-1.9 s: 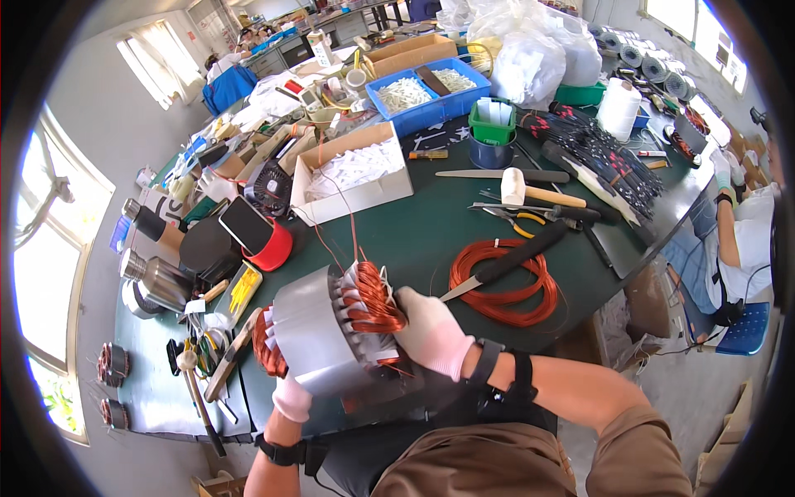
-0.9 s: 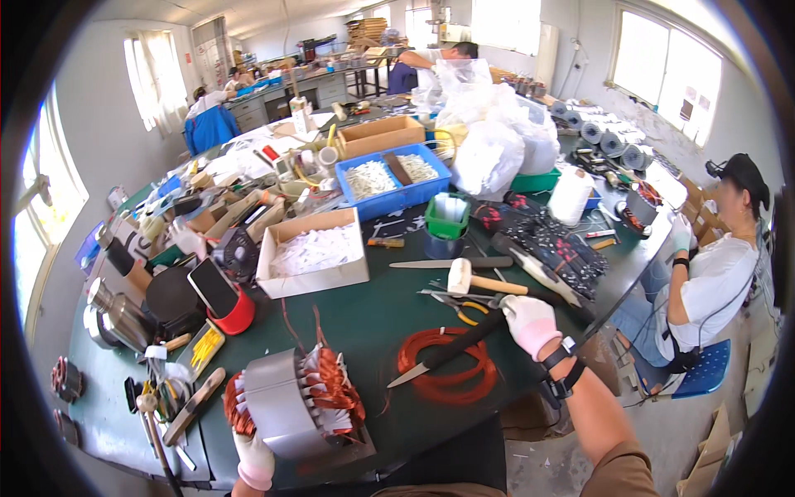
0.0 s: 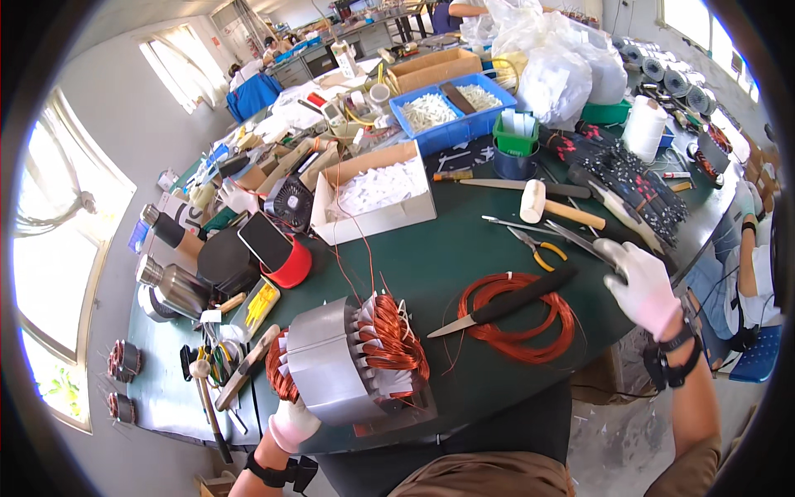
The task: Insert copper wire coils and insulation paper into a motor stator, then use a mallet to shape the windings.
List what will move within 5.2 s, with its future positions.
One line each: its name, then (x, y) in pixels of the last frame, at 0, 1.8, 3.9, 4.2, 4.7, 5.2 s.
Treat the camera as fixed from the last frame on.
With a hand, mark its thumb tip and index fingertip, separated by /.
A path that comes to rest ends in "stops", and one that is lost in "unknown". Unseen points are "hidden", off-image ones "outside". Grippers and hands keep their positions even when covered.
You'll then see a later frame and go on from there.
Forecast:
motor stator with copper windings: (338, 360) (365, 363) (426, 323) (426, 323) (434, 331) (338, 366)
black-handled metal pressing rod: (547, 232) (410, 174) (320, 356) (319, 353) (358, 345) (418, 330)
flat dark steel tool: (581, 242) hidden hidden hidden hidden (562, 263)
left hand: (315, 396)/(320, 383) (301, 413)/(296, 398) (366, 359)/(355, 325) (363, 359)/(354, 325) (360, 366)/(354, 330) (299, 361)/(311, 346)
right hand: (607, 282)/(597, 255) (456, 181)/(431, 159) (469, 341)/(456, 321) (468, 345)/(460, 329) (510, 323)/(505, 306) (453, 341)/(480, 315)

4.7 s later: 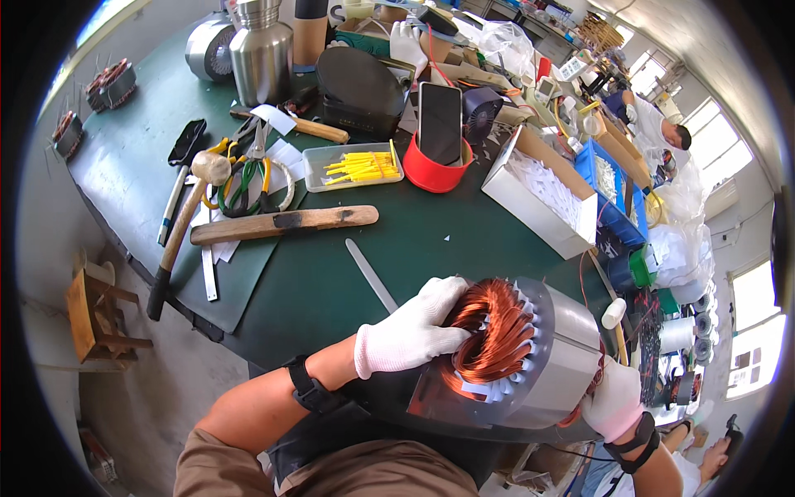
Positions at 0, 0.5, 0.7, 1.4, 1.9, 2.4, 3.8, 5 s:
motor stator with copper windings: (532, 353) (421, 314) (458, 325) (492, 336) (477, 331) (468, 333) (534, 354) (534, 354)
black-handled metal pressing rod: (520, 340) (548, 363) (557, 367) (558, 368) (564, 372) (563, 375) (561, 368) (576, 393)
left hand: (462, 338)/(473, 297) (396, 282)/(426, 278) (440, 298)/(478, 294) (534, 449)/(552, 433) (526, 416)/(531, 388) (530, 414)/(530, 390) (535, 473)/(562, 465) (338, 181)/(326, 172)
right hand: (580, 388)/(590, 376) (551, 375)/(574, 369) (561, 379)/(578, 373) (566, 379)/(579, 373) (576, 384)/(588, 378) (578, 389)/(591, 383) (566, 376)/(583, 375) (574, 413)/(591, 398)

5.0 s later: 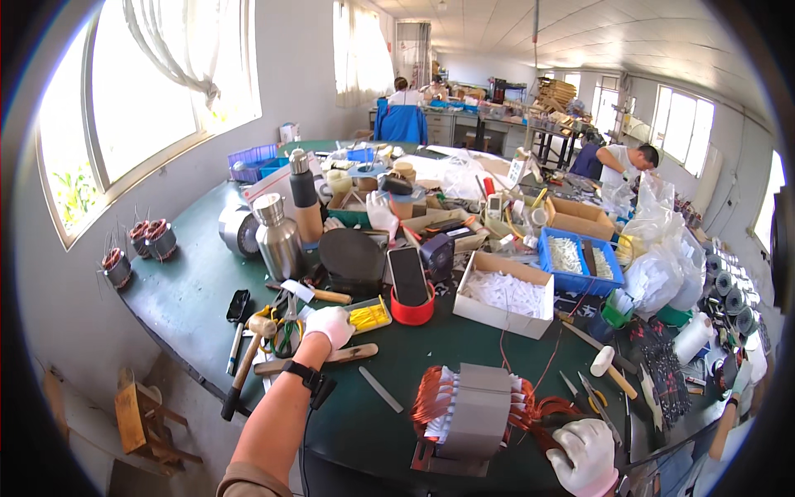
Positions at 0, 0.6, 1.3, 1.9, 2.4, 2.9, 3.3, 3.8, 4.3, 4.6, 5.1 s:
motor stator with copper windings: (475, 410) (475, 410) (475, 410) (475, 410) (486, 409) (484, 411) (457, 410) (483, 413) (498, 410) stops
black-handled metal pressing rod: (544, 435) (548, 421) (552, 426) (578, 420) (590, 414) (562, 421) (545, 421) (594, 428) hidden hidden hidden
flat gray metal strip: (380, 389) (380, 389) (380, 389) (380, 389) (380, 389) (380, 389) (380, 389) (388, 399) (407, 403) (423, 405) (388, 386)
yellow slot wedge: hidden hidden hidden (421, 410) hidden hidden hidden hidden hidden (438, 407) hidden
left hand: (352, 329)/(343, 324) (352, 321)/(344, 318) (487, 472)/(496, 463) (419, 413)/(412, 411) (437, 407)/(429, 406) (422, 413)/(411, 405) (411, 397)/(424, 386) (390, 396)/(393, 386) (390, 404)/(396, 397) (410, 410)/(410, 401) (422, 415)/(418, 409)
right hand: (552, 451)/(558, 434) (552, 463)/(560, 450) (525, 467)/(524, 465) (559, 427)/(567, 422) (570, 421)/(577, 415) (552, 426)/(573, 423) (556, 427)/(579, 425) (609, 434)/(625, 433) (564, 426)/(560, 406) (505, 414)/(502, 393) (508, 421)/(499, 405)

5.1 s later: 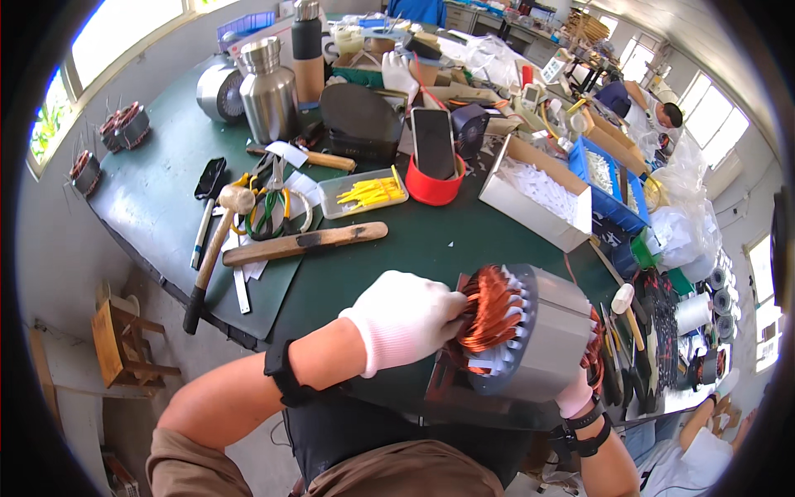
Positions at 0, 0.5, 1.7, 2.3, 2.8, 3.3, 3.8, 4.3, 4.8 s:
motor stator with copper windings: (532, 331) (473, 323) (555, 332) (555, 332) (555, 332) (555, 332) (497, 290) (532, 299) (532, 299)
rusty metal stator stand: (462, 385) (462, 385) (462, 385) (462, 385) (462, 385) (462, 385) (487, 365) (498, 363) (498, 363)
flat gray metal strip: (399, 286) (357, 259) stops
white-headed mallet: (629, 312) (629, 312) (658, 302) hidden (498, 373) (565, 403) (616, 420) (619, 364) (584, 379)
flat wooden stick: (306, 242) (306, 242) (307, 241) (427, 349) (419, 344) (532, 391) (579, 387) (521, 361) (528, 361)
left hand: (443, 327)/(438, 319) (427, 297)/(440, 272) (304, 271)/(297, 245) (401, 369)/(387, 349) (413, 358)/(384, 340) (520, 456)/(536, 418) (465, 378)/(476, 352) (534, 409)/(535, 404) (539, 414)/(539, 408)
right hand: (531, 343)/(524, 322) (501, 333)/(508, 327) (638, 361)/(637, 364) unknown

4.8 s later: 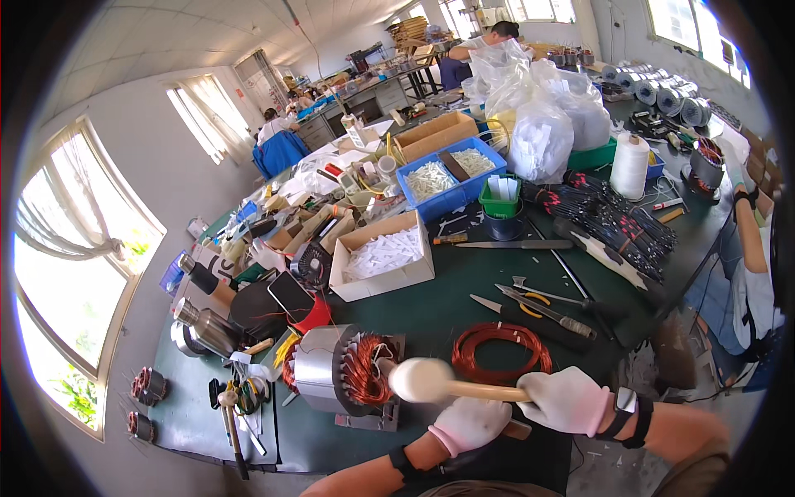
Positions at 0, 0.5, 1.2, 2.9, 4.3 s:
rusty metal stator stand: (371, 414) (371, 414) (379, 415) (385, 431) (385, 431)
white-headed mallet: (452, 386) (429, 368) (513, 305) (562, 283) (562, 283)
flat wooden stick: (435, 390) (280, 446) (274, 398) stops
copper wire coil: (502, 357) (502, 357) (502, 357) (391, 431) (406, 436)
left hand: (498, 417)/(494, 413) (210, 430)/(237, 429) (392, 432)/(382, 405) (366, 421)/(377, 412) (345, 437)/(391, 444)
right hand: (521, 403)/(529, 392) (427, 434)/(433, 442) (556, 367)/(564, 342) (422, 422)/(408, 397) (451, 416)/(459, 402)

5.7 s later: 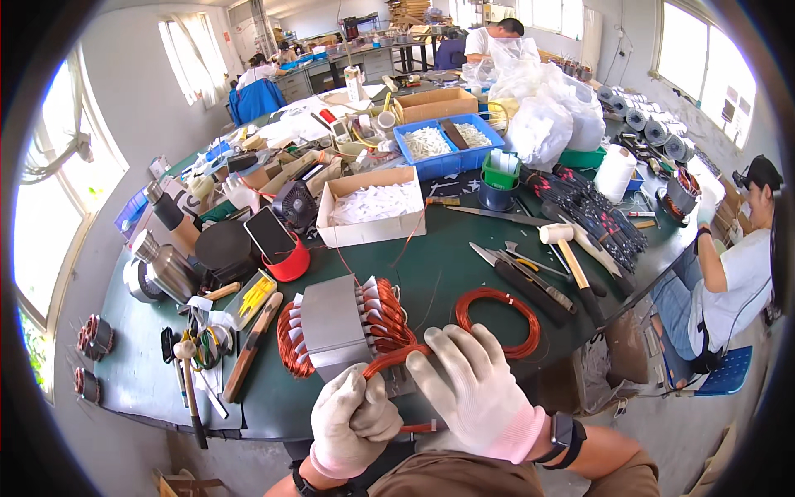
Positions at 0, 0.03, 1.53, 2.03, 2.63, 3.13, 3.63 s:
copper wire coil: (404, 388) (405, 387) (448, 371) (438, 371) (432, 373) (453, 385) (412, 400)
left hand: (352, 372)/(372, 401) (353, 373)/(374, 403) (406, 386)/(419, 408) (361, 378)/(379, 396) (352, 366)/(372, 386) (391, 371)/(401, 390) (429, 405)/(429, 392)
right hand: (430, 401)/(413, 352) (431, 396)/(413, 351) (453, 420)/(460, 413) (568, 373)/(567, 372) (657, 347)/(658, 348) (518, 384)/(523, 365) (444, 390)/(403, 372)

